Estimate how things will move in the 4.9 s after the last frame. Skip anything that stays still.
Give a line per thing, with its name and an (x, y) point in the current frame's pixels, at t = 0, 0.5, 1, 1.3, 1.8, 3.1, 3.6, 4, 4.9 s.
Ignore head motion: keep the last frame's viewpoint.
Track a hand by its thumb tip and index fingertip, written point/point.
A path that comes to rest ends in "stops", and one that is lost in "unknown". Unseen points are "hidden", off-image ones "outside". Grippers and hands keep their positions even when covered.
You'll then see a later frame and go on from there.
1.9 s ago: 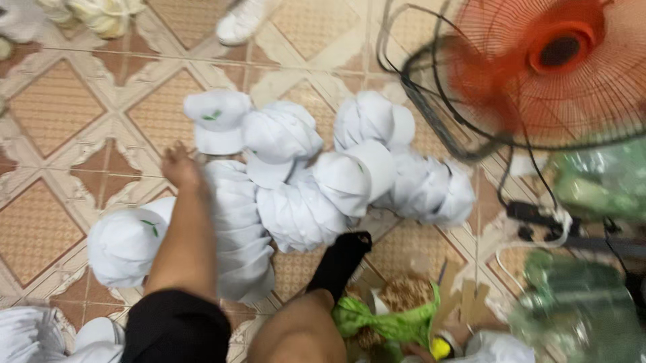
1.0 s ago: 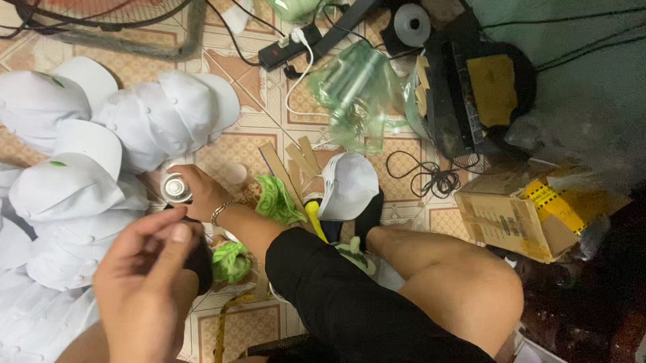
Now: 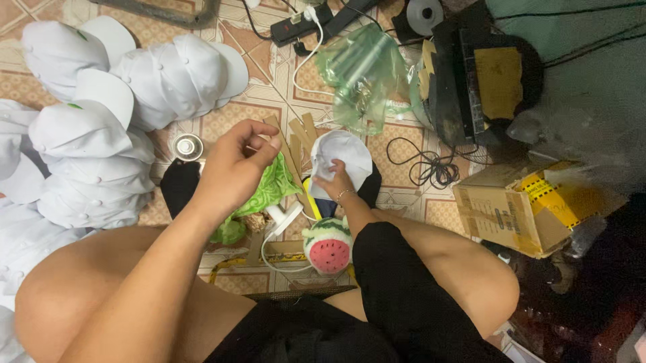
white cap with green sprout logo: (339, 163) (329, 161) (302, 169) (279, 162) (249, 126) (293, 349) (299, 349) (301, 350) (246, 298)
watermelon plush toy: (328, 247) (328, 247) (328, 247) (328, 247) (324, 248) (338, 346) (342, 360) (337, 345) (297, 262)
left hand: (277, 146)/(272, 139) (280, 161)/(270, 142) (301, 179)/(302, 170) (266, 167)/(267, 155) (220, 131)/(207, 110) (266, 350)/(274, 329) (276, 353)/(282, 329) (281, 357)/(288, 336) (224, 309)/(227, 285)
right hand: (307, 174)/(331, 151) (310, 137)/(314, 139) (301, 164)/(305, 146) (294, 163)/(288, 152) (314, 259)/(322, 219) (363, 362)/(357, 336) (376, 361)/(379, 330) outside (275, 337)/(248, 332)

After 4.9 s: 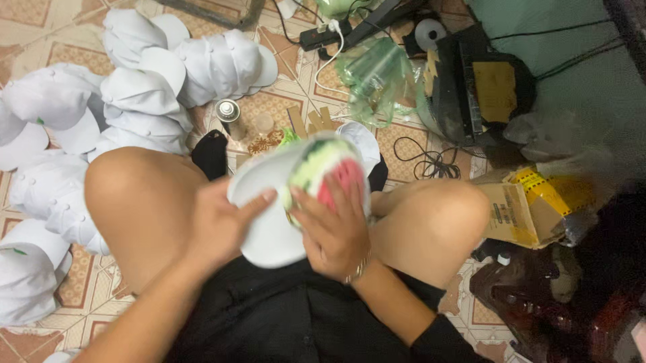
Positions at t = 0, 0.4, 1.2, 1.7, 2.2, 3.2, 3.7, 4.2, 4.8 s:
white cap with green sprout logo: (283, 207) (189, 46) (222, 74) (305, 259) (284, 276) (303, 236) (295, 236) (277, 292) (258, 286)
watermelon plush toy: (327, 179) outside (239, 43) (333, 258) hidden hidden hidden hidden hidden
green and brown patterned cloth: (275, 141) (260, 154) (310, 184) (409, 286) (327, 239) (352, 202) (349, 211) (329, 272) (306, 261)
left hand: (273, 193)/(273, 184) (171, 37)/(168, 35) (204, 69)/(199, 64) (291, 253)/(290, 241) (282, 272)/(288, 254) (328, 317)/(321, 255) (307, 316)/(305, 252) (268, 312)/(278, 268) (259, 311)/(266, 276)
right hand: (309, 226)/(291, 209) (283, 131)/(283, 120) (344, 154)/(335, 157) (406, 293)/(418, 253) (313, 291)/(299, 246) (316, 275)/(307, 255) (292, 265)/(296, 241) (334, 258)/(350, 217) (294, 273)/(301, 241)

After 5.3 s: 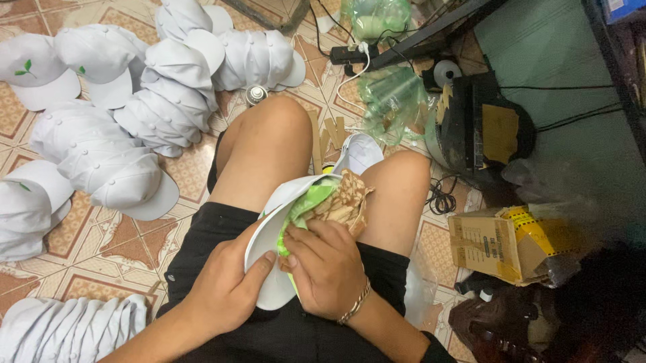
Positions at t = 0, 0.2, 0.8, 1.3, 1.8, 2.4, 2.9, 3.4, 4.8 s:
white cap with green sprout logo: (276, 232) (280, 230) (287, 237) (302, 212) (287, 214) (309, 214) (346, 233) (332, 204) outside
watermelon plush toy: hidden hidden hidden (344, 215) (333, 202) (346, 225) hidden hidden hidden
green and brown patterned cloth: (325, 210) (333, 203) (336, 238) (322, 244) (319, 221) (355, 208) hidden hidden hidden
left hand: (272, 254)/(280, 215) (275, 256)/(284, 214) (281, 256)/(293, 234) (293, 266)/(301, 212) (302, 270)/(285, 205) (320, 276)/(304, 204) (356, 290)/(367, 234) (309, 267)/(336, 218) (285, 21)/outside
right hand: (294, 258)/(289, 238) (293, 241)/(288, 224) (356, 225)/(357, 219) (315, 262)/(312, 262) (313, 236)/(322, 218) (322, 252)/(325, 249) (341, 286)/(347, 268) (315, 253)/(319, 222) (294, 139)/(295, 141)

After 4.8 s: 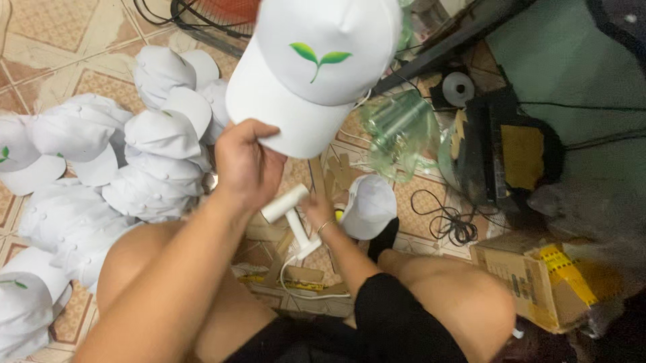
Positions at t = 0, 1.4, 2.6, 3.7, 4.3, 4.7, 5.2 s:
white cap with green sprout logo: (313, 66) (340, 14) (325, 81) (303, 83) (311, 69) (312, 71) (284, 77)
white handheld garment steamer: (292, 214) (523, 156) (463, 158) (465, 159) (419, 153) (403, 157) (448, 166)
left hand: (269, 125)/(277, 91) (239, 47)/(264, 16) (248, 93)/(265, 65) (220, 87)/(238, 53) (233, 89)/(252, 62) (227, 87)/(253, 67) (177, 49)/(208, 21)
right hand: (297, 196)/(298, 197) (469, 157)/(454, 162) (436, 169)/(425, 174) (442, 179)/(436, 179) (396, 177)/(403, 152) (385, 178)/(393, 151) (418, 190)/(412, 189)

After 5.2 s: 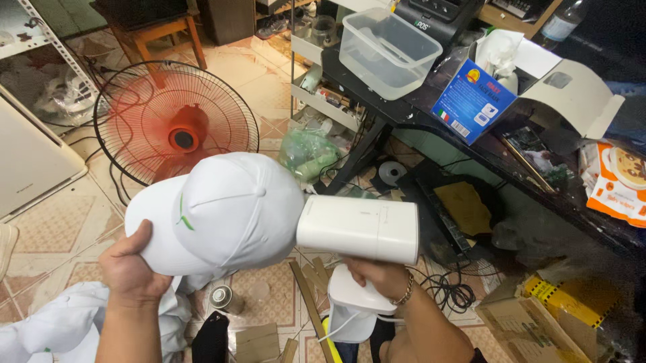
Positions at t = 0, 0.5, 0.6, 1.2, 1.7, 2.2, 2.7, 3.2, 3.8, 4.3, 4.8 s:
white cap with green sprout logo: (222, 215) (211, 250) (206, 251) (203, 258) (206, 261) (238, 251) (245, 256) (248, 246) (267, 259) (250, 237) (251, 236)
white handheld garment steamer: (358, 234) (343, 254) (345, 252) (343, 252) (344, 251) (349, 232) (340, 242) (344, 237) stops
left hand: (145, 222)/(166, 199) (139, 238)/(160, 206) (131, 238)/(153, 208) (130, 242)/(153, 210) (135, 243)/(158, 212) (188, 240)/(201, 229) (212, 246)/(222, 241) (215, 243)/(225, 239) (247, 257)/(257, 255) (218, 242)/(225, 237) (195, 240)/(224, 225)
right hand: (346, 259)/(343, 261) (342, 285)/(339, 281) (342, 283)/(339, 284) (344, 282)/(343, 284) (343, 281)/(342, 281) (345, 261)/(353, 270) (339, 271)/(339, 272) (341, 265)/(344, 267) (339, 266)/(341, 264) (340, 261)/(346, 268) (336, 257)/(341, 256)

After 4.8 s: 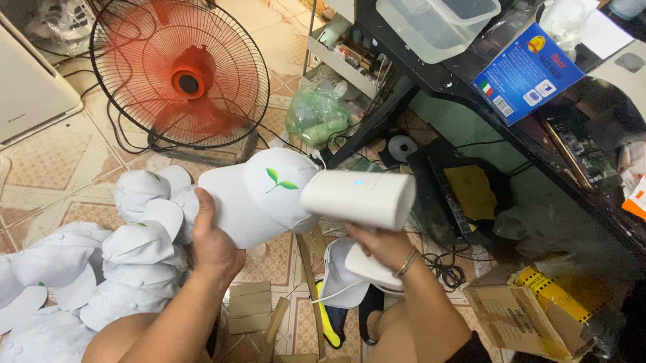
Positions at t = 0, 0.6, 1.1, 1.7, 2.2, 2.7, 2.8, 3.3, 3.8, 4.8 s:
white cap with green sprout logo: (260, 195) (275, 182) (277, 181) (268, 176) (271, 178) (271, 175) (271, 174) (280, 187) (292, 185) (267, 182)
white handheld garment steamer: (358, 204) (354, 213) (350, 212) (349, 208) (344, 215) (354, 202) (354, 203) (418, 183) (396, 190) (388, 198)
left hand: (202, 192)/(233, 180) (232, 198)/(256, 183) (262, 223)/(265, 191) (248, 223)/(256, 184) (248, 223)/(258, 185) (262, 221)/(260, 186) (256, 219)/(259, 184) (215, 199)/(251, 181) (214, 235)/(265, 195) (235, 198)/(256, 187)
right hand: (345, 226)/(349, 226) (339, 235)/(342, 218) (333, 230)/(340, 211) (330, 220)/(325, 229) (325, 227)/(320, 232) (329, 216)/(327, 228) (328, 212)/(333, 238) (392, 186)/(385, 190) (360, 194)/(358, 201) (357, 201)/(355, 202)

